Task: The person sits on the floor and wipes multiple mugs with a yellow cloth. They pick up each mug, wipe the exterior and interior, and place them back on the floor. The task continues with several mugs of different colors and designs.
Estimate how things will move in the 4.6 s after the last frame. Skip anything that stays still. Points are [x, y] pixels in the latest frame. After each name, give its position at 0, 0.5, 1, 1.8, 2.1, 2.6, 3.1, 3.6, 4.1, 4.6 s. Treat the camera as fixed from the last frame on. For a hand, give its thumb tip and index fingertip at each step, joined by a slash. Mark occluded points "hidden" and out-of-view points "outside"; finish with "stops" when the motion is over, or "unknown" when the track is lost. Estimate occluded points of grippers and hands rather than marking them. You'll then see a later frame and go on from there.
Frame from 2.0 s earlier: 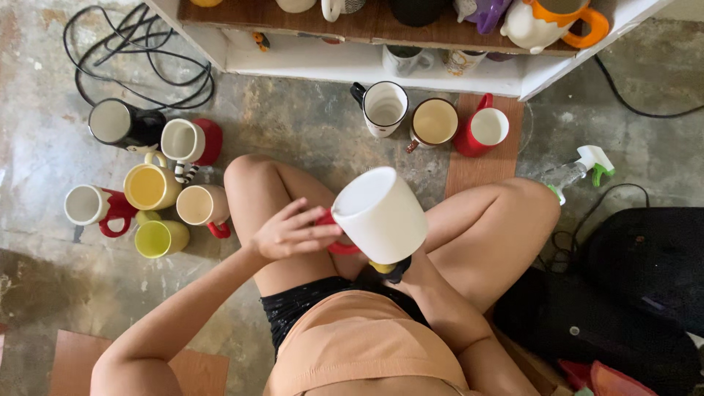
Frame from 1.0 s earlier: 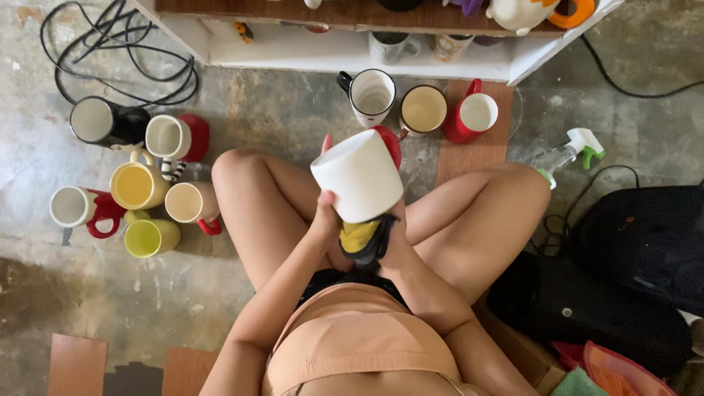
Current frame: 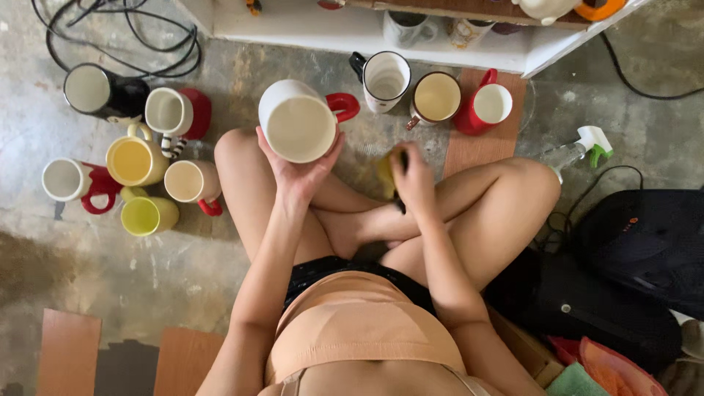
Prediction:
white mug with red handle: [298, 122] [307, 126] [320, 129] [322, 133] [295, 127] [315, 131] [343, 141] [333, 130] [303, 119] [309, 97]
yellow cloth with black trim: [389, 174] [399, 165] [385, 131] [345, 190] [384, 160] [335, 168] [350, 193] [349, 181] [379, 180] [391, 177]
left hand: [254, 126]/[306, 109] [265, 129]/[311, 113] [284, 139]/[321, 120] [280, 129]/[328, 124] [256, 129]/[306, 113] [288, 147]/[322, 133] [318, 146]/[345, 144] [304, 136]/[342, 136] [269, 116]/[312, 106] [278, 103]/[315, 89]
right hand: [393, 155]/[398, 147] [406, 162]/[404, 144] [383, 142]/[404, 116] [355, 202]/[340, 186] [402, 152]/[405, 123] [342, 134]/[330, 127] [347, 146]/[343, 136] [354, 172]/[348, 152] [386, 159]/[373, 151] [401, 157]/[391, 158]

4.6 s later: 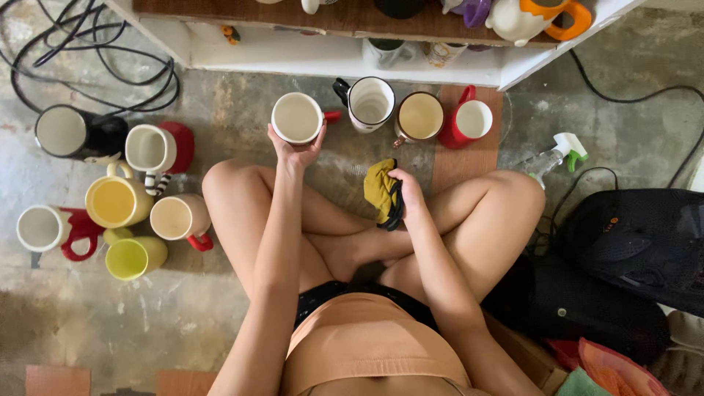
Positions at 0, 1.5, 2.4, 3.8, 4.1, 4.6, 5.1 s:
yellow cloth with black trim: [383, 191] [385, 176] [378, 174] [362, 188] [360, 192] [361, 190] [340, 185]
left hand: [265, 122]/[301, 107] [336, 151]/[348, 154] [357, 163]/[358, 156] [349, 183]/[366, 179] [352, 175]/[370, 144] [338, 169]/[360, 141] [238, 168]/[232, 152]
right hand: [392, 171]/[381, 172] [411, 159]/[396, 153] [398, 165]/[396, 147] [389, 177]/[391, 147] [375, 179]/[375, 157] [373, 200]/[367, 159] [356, 183]/[337, 175]

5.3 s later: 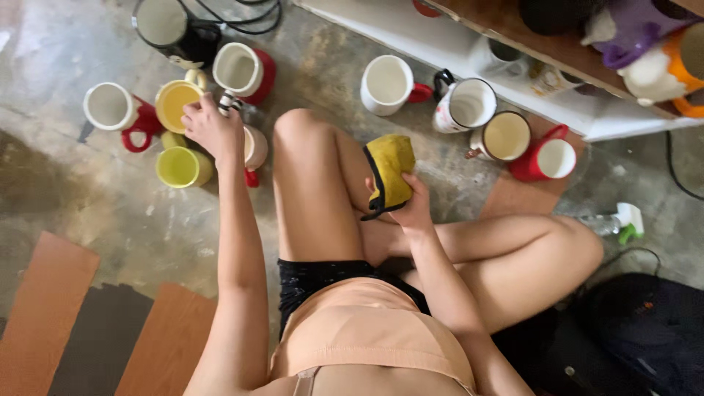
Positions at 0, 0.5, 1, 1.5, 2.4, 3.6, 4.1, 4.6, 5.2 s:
yellow cloth with black trim: [389, 172] [376, 167] [387, 167] [407, 159] [418, 148] [425, 173] [438, 194] [455, 220] hidden
red boot-shaped mug with striped handle: [244, 72] [244, 72] [271, 64] [354, 167] [392, 185] [399, 174] [386, 175] [409, 192] [413, 197]
left hand: [230, 110]/[209, 97] [235, 98]/[224, 94] [257, 70]/[240, 64] [329, 112]/[312, 84] [392, 99]/[399, 119] [410, 126]/[409, 128] [438, 173]/[424, 164] [419, 134]/[411, 141] [459, 201]/[445, 192]
right hand: [406, 174]/[391, 160] [392, 166]/[371, 160] [399, 170]/[386, 158] [417, 167]/[422, 140] [431, 173]/[424, 156] [377, 180]/[373, 170] [357, 189]/[359, 175] [414, 235]/[413, 207] [378, 207]/[379, 199]

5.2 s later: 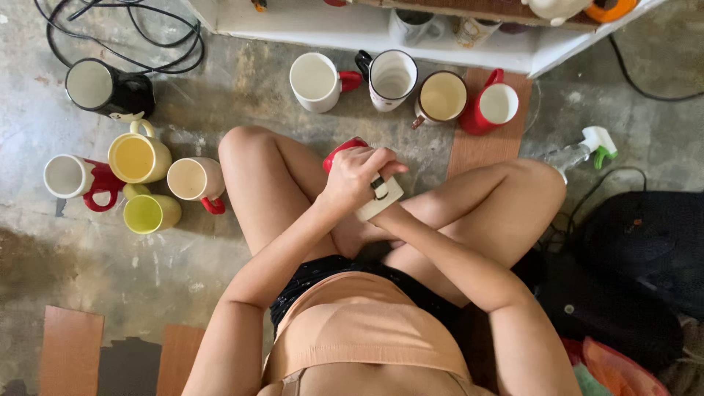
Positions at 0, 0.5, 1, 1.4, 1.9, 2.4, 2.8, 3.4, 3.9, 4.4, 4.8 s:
yellow cloth with black trim: hidden hidden hidden [377, 236] [382, 236] [400, 231] hidden hidden hidden hidden [357, 232]
red boot-shaped mug with striped handle: [362, 179] [365, 185] [369, 186] [370, 188] [372, 185] [390, 168] [413, 175] [376, 196] [376, 183] [372, 195] [367, 179]
left hand: [404, 170]/[388, 165] [399, 174]/[385, 171] [404, 191]/[390, 183] [406, 190]/[390, 185] [402, 211]/[382, 195] [387, 226]/[377, 213] [368, 207]/[342, 149] [379, 229]/[364, 145] [356, 195]/[330, 123] [354, 192]/[360, 140] [329, 147]/[351, 133]
right hand: [351, 197]/[350, 188] [359, 206]/[359, 197] [362, 205]/[366, 191] [379, 188]/[376, 188] [386, 184]/[378, 183] [400, 188]/[395, 174] [424, 184]/[414, 151] [370, 213]/[368, 188] [358, 198]/[362, 172] [353, 202]/[358, 177] [378, 198]/[374, 172]

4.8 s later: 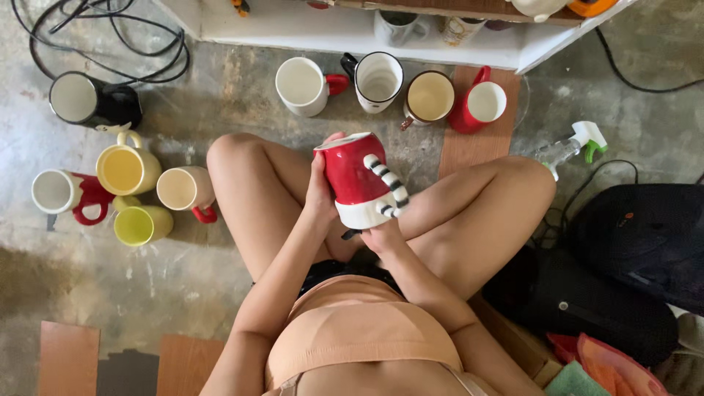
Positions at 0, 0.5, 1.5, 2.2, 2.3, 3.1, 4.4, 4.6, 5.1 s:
yellow cloth with black trim: [350, 233] [357, 180] hidden [350, 153] [359, 156] [353, 151] [343, 170] [333, 199] [335, 153]
red boot-shaped mug with striped handle: [357, 180] [330, 116] [333, 119] [328, 112] [334, 115] [325, 105] [335, 112] [335, 115] [329, 118]
left hand: [317, 150]/[340, 135] [285, 106]/[332, 95] [287, 106]/[320, 92] [287, 110]/[327, 99] [292, 111]/[332, 101] [298, 102]/[335, 91] [309, 121]/[344, 124] [313, 133]/[347, 140] [294, 119]/[327, 107]
right hand: [368, 199]/[365, 173] [375, 196]/[372, 158] [319, 136]/[319, 120] [359, 157]/[358, 134] [372, 156]/[367, 135] [355, 178]/[362, 149] [348, 186]/[351, 169] [348, 206]/[350, 185] [339, 138]/[348, 118]

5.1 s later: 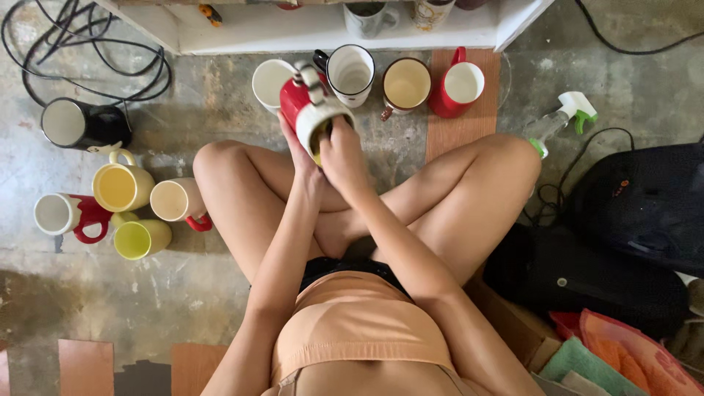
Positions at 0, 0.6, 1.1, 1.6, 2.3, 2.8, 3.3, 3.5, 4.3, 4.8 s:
yellow cloth with black trim: [319, 145] [324, 151] [328, 155] [395, 134] [367, 136] [359, 188] [400, 129] [359, 118] [398, 124] [359, 162]
red boot-shaped mug with striped handle: [313, 112] [328, 125] [313, 107] [313, 110] [326, 105] [337, 116] [314, 107] [327, 109] [316, 121] [333, 191]
left hand: [278, 116]/[311, 102] [291, 108]/[318, 99] [272, 100]/[309, 88] [272, 104]/[311, 95] [287, 104]/[286, 98] [289, 110]/[318, 72] [278, 106]/[317, 94] [288, 100]/[335, 92] [303, 108]/[340, 100] [323, 152]/[355, 123]
right hand: [322, 130]/[329, 110] [318, 130]/[324, 127] [329, 153]/[330, 126] [401, 139]/[395, 123] [360, 124]/[362, 120] [355, 164]/[335, 167] [386, 126]/[398, 101] [357, 126]/[361, 94] [393, 130]/[419, 102] [346, 172]/[349, 149]

